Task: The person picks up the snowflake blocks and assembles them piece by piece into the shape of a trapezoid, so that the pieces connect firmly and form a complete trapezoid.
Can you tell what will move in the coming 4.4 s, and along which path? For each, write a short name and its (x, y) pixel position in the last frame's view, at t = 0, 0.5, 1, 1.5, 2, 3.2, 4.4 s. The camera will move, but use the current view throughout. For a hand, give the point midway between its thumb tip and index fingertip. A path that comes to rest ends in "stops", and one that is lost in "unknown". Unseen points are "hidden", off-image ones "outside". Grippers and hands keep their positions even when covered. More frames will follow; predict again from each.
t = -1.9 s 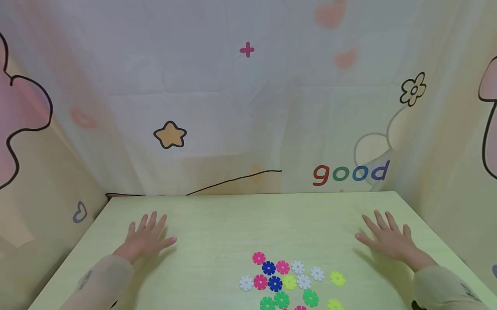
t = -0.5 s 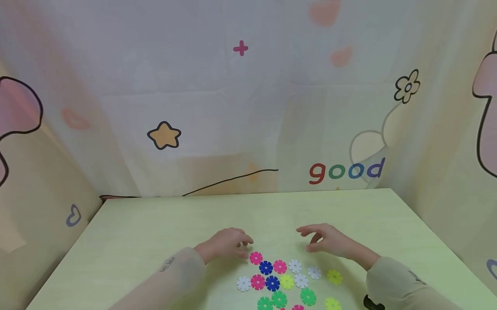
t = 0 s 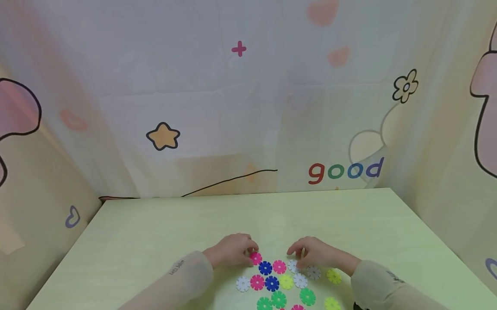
pink snowflake block: (256, 258) (256, 259) (257, 259) (256, 257) (257, 240) (264, 242) (262, 241)
white snowflake block: (294, 266) (292, 266) (293, 264) (294, 257) (284, 238) (273, 242) (271, 241)
left hand: (259, 253) (258, 254) (259, 253) (258, 249) (261, 233) (267, 237) (266, 235)
right hand: (290, 253) (289, 257) (290, 256) (291, 246) (282, 228) (274, 230) (271, 230)

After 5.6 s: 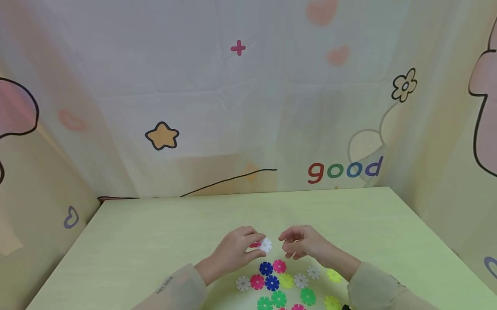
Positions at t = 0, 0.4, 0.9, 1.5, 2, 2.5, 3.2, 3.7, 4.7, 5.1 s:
yellow snowflake block: (334, 276) (334, 276) (334, 276) (333, 274) (329, 270) (300, 246) (279, 246) (277, 249) (274, 247) (273, 245)
right hand: (281, 235) (311, 245) (329, 263) (328, 267) (326, 258) (299, 238) (280, 237) (278, 241) (275, 240) (274, 237)

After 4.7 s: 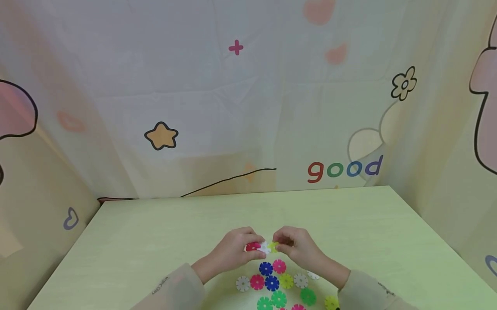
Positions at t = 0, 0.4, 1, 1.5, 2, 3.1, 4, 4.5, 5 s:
pink snowflake block: (253, 246) (252, 247) (245, 244) (243, 245) (243, 246) (245, 247) (248, 247) (249, 248) (244, 245)
white snowflake block: (264, 248) (262, 247) (254, 246) (252, 247) (252, 248) (254, 249) (257, 249) stops
yellow snowflake block: (274, 246) (272, 244) (265, 244) (262, 245) (263, 247) (264, 248) (268, 248) stops
green snowflake block: (308, 296) (308, 296) (308, 296) (308, 296) (308, 298) (308, 273) (284, 249) (280, 251) (279, 253)
right hand: (275, 239) (273, 236) (298, 244) (311, 270) (304, 286) (305, 263) (282, 238) (278, 239) (277, 241)

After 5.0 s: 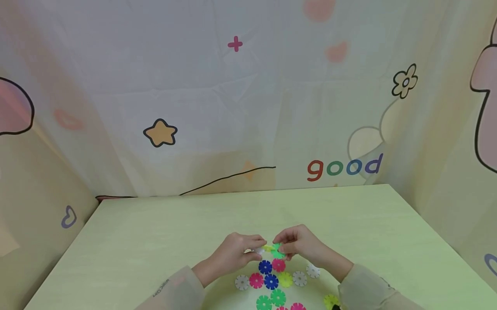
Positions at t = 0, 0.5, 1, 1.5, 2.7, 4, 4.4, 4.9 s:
pink snowflake block: (243, 243) (239, 241) (235, 239) (232, 239) (231, 240) (237, 243) (238, 243) hidden
white snowflake block: (258, 250) (253, 248) (241, 238) (238, 239) (238, 241) (243, 243) stops
yellow snowflake block: (268, 247) (263, 245) (249, 237) (246, 239) (247, 240) (253, 242) (254, 242) (249, 241)
green snowflake block: (278, 251) (273, 247) (259, 238) (256, 240) (256, 242) (262, 243) (263, 244) (259, 244)
pink snowflake block: (279, 265) (279, 265) (279, 265) (278, 265) (281, 259) (276, 243) (275, 244) (270, 243)
left hand: (267, 245) (267, 242) (253, 234) (251, 235) (251, 237) (258, 238) stops
right hand: (276, 239) (273, 233) (275, 246) (275, 258) (280, 249) (277, 235) (275, 237) (271, 237)

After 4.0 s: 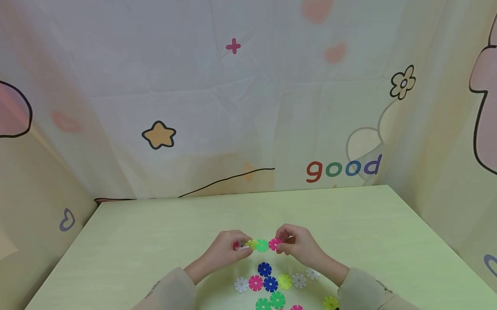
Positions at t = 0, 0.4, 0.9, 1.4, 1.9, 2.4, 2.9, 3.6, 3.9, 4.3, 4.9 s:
pink snowflake block: (236, 245) (237, 245) hidden hidden hidden (215, 256) (211, 255) (215, 254) (219, 256) (222, 256) (224, 258)
yellow snowflake block: (252, 244) (253, 245) (248, 243) (248, 245) (240, 242) (231, 238) (227, 237) (231, 235) (233, 235) (235, 238) (239, 247)
green snowflake block: (262, 245) (262, 246) (258, 246) (258, 245) (250, 241) (241, 237) (236, 235) (240, 234) (242, 234) hidden hidden
pink snowflake block: (275, 245) (274, 246) (269, 245) (268, 242) (260, 237) (248, 232) (244, 230) (247, 228) (249, 228) (253, 229) (255, 229)
blue snowflake block: (264, 270) (264, 270) (264, 270) (264, 270) (264, 270) (264, 270) (264, 270) (269, 261) (268, 244) (268, 234) (268, 232)
left hand: (257, 240) (258, 241) (258, 241) (261, 239) (256, 236) (246, 231) (242, 231) (245, 229) (250, 224) (253, 223) (254, 224)
right hand: (276, 237) (275, 239) (270, 239) (269, 234) (267, 237) (262, 255) (264, 260) (270, 251) (270, 237) (271, 227) (272, 226)

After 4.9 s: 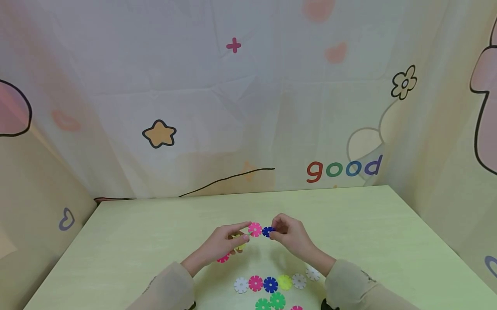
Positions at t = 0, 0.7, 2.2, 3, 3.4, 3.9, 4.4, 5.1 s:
pink snowflake block: (224, 257) (223, 259) (219, 266) (213, 263) (212, 264) (211, 261) hidden hidden
yellow snowflake block: (238, 246) (241, 248) (234, 251) (229, 252) (229, 253) (228, 251) (230, 242) (234, 243)
pink snowflake block: (255, 229) (257, 231) (247, 232) (243, 235) (243, 236) (243, 235) (246, 237) (251, 238)
blue snowflake block: (268, 232) (267, 233) (256, 232) (253, 235) (254, 237) (254, 237) (257, 240) (262, 241)
yellow snowflake block: (285, 282) (285, 282) (285, 282) (285, 282) (284, 281) (285, 276) (281, 254) (275, 243)
left hand: (254, 224) (256, 227) (251, 227) (247, 228) (247, 229) (247, 230) (250, 233) (255, 234)
right hand: (271, 226) (269, 229) (275, 240) (280, 269) (281, 273) (282, 266) (280, 245) (274, 234)

